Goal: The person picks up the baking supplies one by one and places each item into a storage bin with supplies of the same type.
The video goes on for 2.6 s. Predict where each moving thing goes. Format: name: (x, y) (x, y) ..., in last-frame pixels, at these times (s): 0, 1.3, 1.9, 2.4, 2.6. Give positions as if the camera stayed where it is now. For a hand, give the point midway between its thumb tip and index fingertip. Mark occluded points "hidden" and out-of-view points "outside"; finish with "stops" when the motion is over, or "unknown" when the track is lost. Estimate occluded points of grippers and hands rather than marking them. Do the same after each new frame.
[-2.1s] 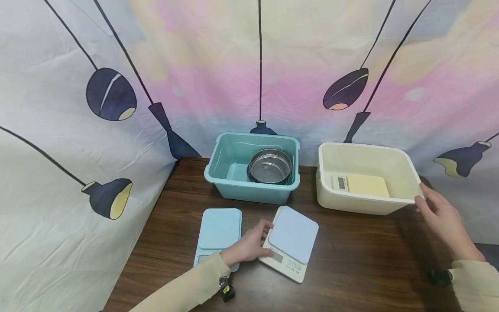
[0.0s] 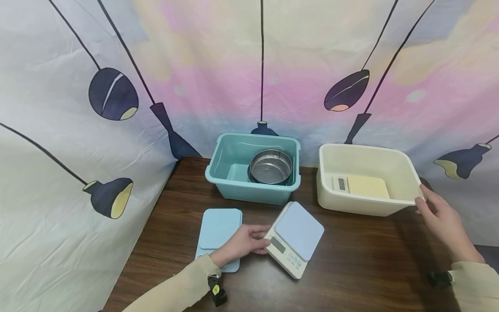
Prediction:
white kitchen scale with pale lavender platform: (295, 239) (325, 218) (354, 189) (372, 157) (374, 153)
left hand: (265, 235) (287, 205) (315, 171) (335, 140) (341, 135)

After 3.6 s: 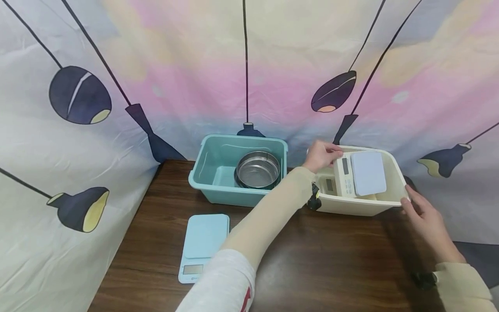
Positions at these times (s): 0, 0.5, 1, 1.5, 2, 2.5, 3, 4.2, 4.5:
white kitchen scale with pale lavender platform: (361, 173) (363, 178) (361, 179) (362, 184) (357, 186) stops
left hand: (338, 153) (343, 159) (337, 164) (331, 171) (339, 169) (343, 172) (344, 182) (325, 211) (316, 218)

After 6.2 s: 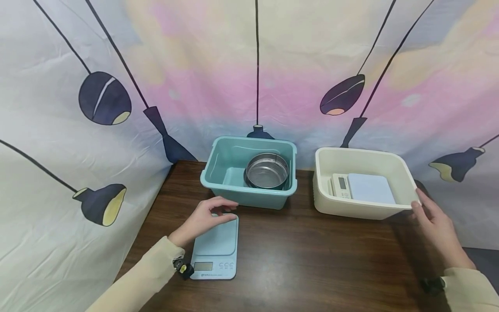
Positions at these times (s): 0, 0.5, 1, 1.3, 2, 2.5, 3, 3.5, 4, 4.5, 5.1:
left hand: (230, 212) (216, 216) (205, 218) (200, 219) (197, 224) (196, 228) (195, 235) (196, 231) (201, 232) (202, 240) (199, 245)

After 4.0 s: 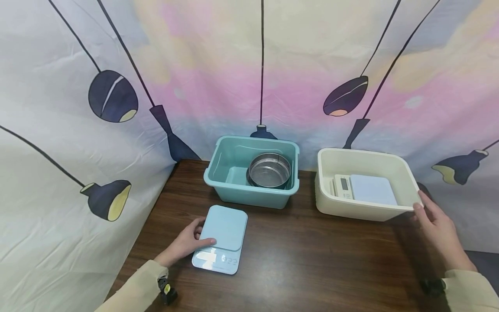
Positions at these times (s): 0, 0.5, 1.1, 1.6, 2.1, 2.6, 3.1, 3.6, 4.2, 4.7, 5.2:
light blue kitchen scale: (221, 239) (225, 238) (226, 238) (228, 239) (230, 240) (235, 242) (246, 244) (260, 243) (275, 242) (295, 241) (315, 221)
left hand: (203, 230) (204, 237) (201, 242) (200, 243) (201, 239) (204, 239) (216, 238) (229, 236) (243, 234) (260, 230) (278, 209)

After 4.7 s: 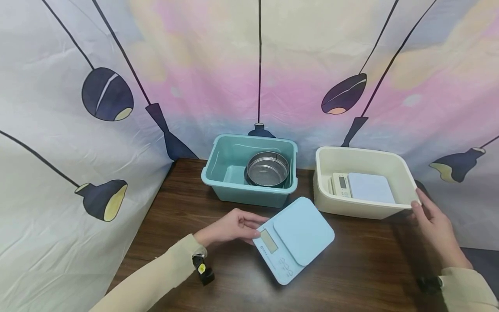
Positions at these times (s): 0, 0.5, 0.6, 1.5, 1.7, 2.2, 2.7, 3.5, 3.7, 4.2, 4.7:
light blue kitchen scale: (294, 240) (313, 220) (318, 215) (355, 169) (355, 162) (360, 160) (365, 156) (373, 171) (374, 176) (377, 183) (375, 182)
left hand: (258, 229) (277, 208) (281, 202) (316, 157) (318, 152) (324, 153) (329, 149) (340, 157) (341, 161) (347, 165) (344, 166)

